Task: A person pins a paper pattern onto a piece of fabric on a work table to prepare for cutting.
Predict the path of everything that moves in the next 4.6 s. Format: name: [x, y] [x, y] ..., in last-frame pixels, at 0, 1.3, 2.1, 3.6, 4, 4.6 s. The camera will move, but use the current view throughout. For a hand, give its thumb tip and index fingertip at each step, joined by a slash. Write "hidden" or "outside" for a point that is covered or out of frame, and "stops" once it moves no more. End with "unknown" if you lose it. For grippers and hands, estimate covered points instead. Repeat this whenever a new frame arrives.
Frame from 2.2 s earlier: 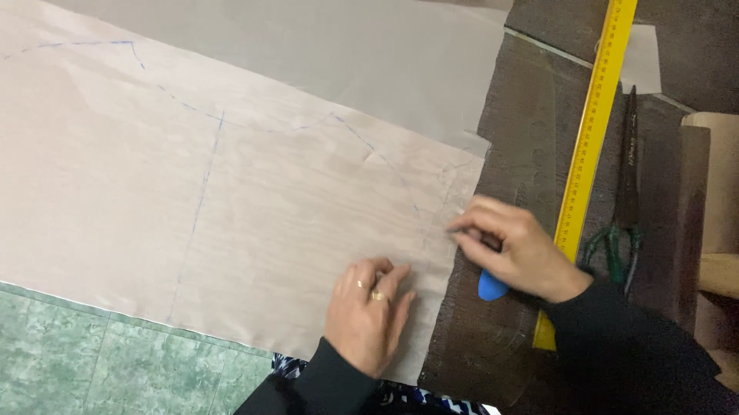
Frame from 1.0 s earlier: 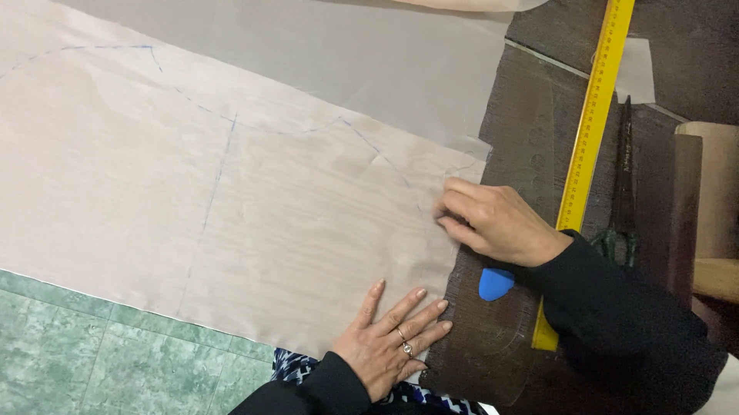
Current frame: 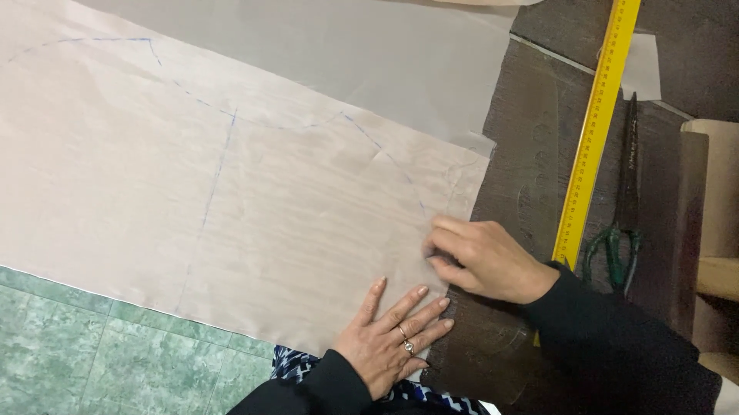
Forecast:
sewing needle with thread: [426, 252] [431, 244] [425, 234] [423, 238] [422, 236] [432, 238]
left hand: [427, 368]/[454, 322] [420, 272]/[412, 270] [410, 266]/[403, 274] [410, 262]/[409, 265] [410, 267]/[411, 273] [410, 270]/[408, 272]

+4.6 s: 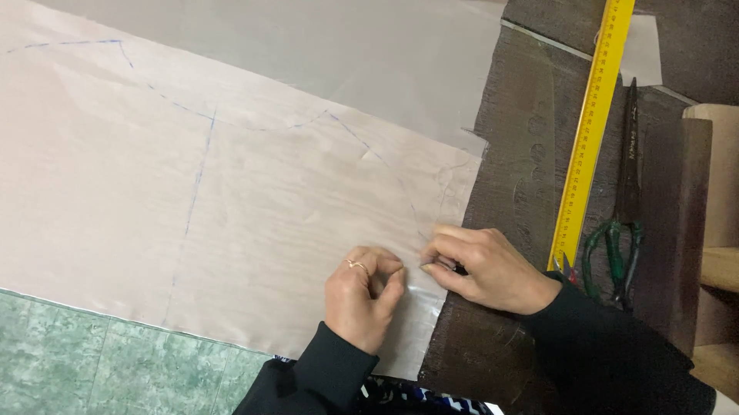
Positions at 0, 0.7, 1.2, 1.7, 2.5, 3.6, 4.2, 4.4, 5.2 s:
left hand: [400, 274]/[398, 276] [417, 270]/[420, 258] [406, 267]/[403, 271] [408, 266]/[413, 270] [412, 270]/[411, 272] [409, 265]/[410, 271] [415, 264]/[411, 263] [418, 262]/[415, 265] [408, 279]/[409, 276]

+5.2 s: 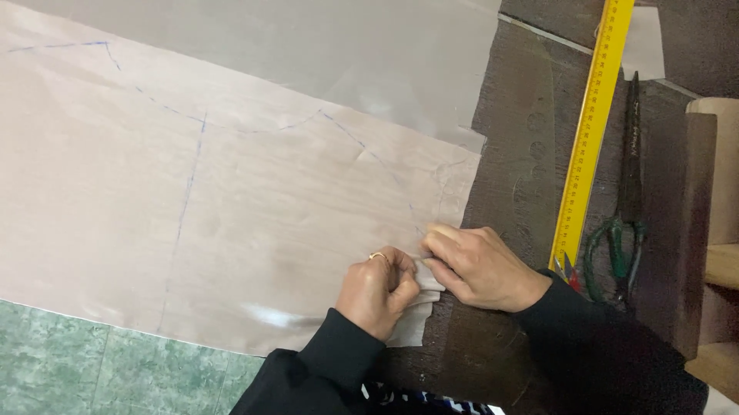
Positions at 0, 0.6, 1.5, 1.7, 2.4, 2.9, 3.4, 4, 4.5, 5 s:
pale pink fabric with blue markings: [219, 206] [222, 206] [222, 206] [222, 206] [223, 206] [222, 204] [220, 207] [214, 221] stops
sewing needle with thread: [420, 235] [424, 234] [420, 236] [414, 240] [409, 236] [412, 232] [459, 182] [425, 224] [413, 223] [422, 216]
left hand: [407, 282]/[408, 279] [407, 275]/[408, 281] [402, 268]/[406, 272] [399, 265]/[402, 273] [399, 267]/[401, 279] [396, 266]/[400, 275] [389, 312]/[386, 289] [403, 377]/[412, 354] [408, 387]/[416, 358] [407, 385]/[417, 358]
right hand: [425, 261]/[437, 260] [427, 265]/[435, 263] [417, 278]/[401, 250] [411, 276]/[402, 264] [418, 266]/[422, 268] [419, 260]/[423, 263] [458, 217]/[453, 213] [431, 249]/[427, 246] [421, 253]/[425, 246] [424, 235]/[434, 228]

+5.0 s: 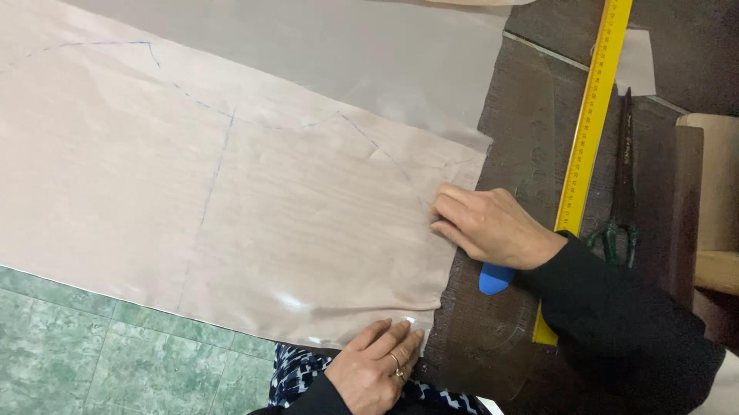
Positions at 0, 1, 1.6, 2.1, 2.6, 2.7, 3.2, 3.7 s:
pale pink fabric with blue markings: [244, 204] [244, 204] [243, 204] [242, 205] [241, 205] [241, 206] [215, 167] [215, 167]
sewing needle with thread: [432, 207] [443, 139] [445, 113] [469, 68] [405, 262] [412, 255] [393, 91] outside
left hand: [412, 368]/[422, 344] [412, 366]/[423, 342] [413, 367]/[424, 343] [414, 368]/[424, 346] [409, 383]/[418, 362] [408, 384]/[419, 362] [407, 208]/[372, 84] [352, 132]/[358, 142]
right hand: [433, 225]/[443, 219] [446, 153]/[456, 150] [448, 128]/[458, 126] [463, 109]/[462, 101] [410, 311]/[414, 279] [411, 295]/[416, 272] [433, 115]/[393, 142] outside

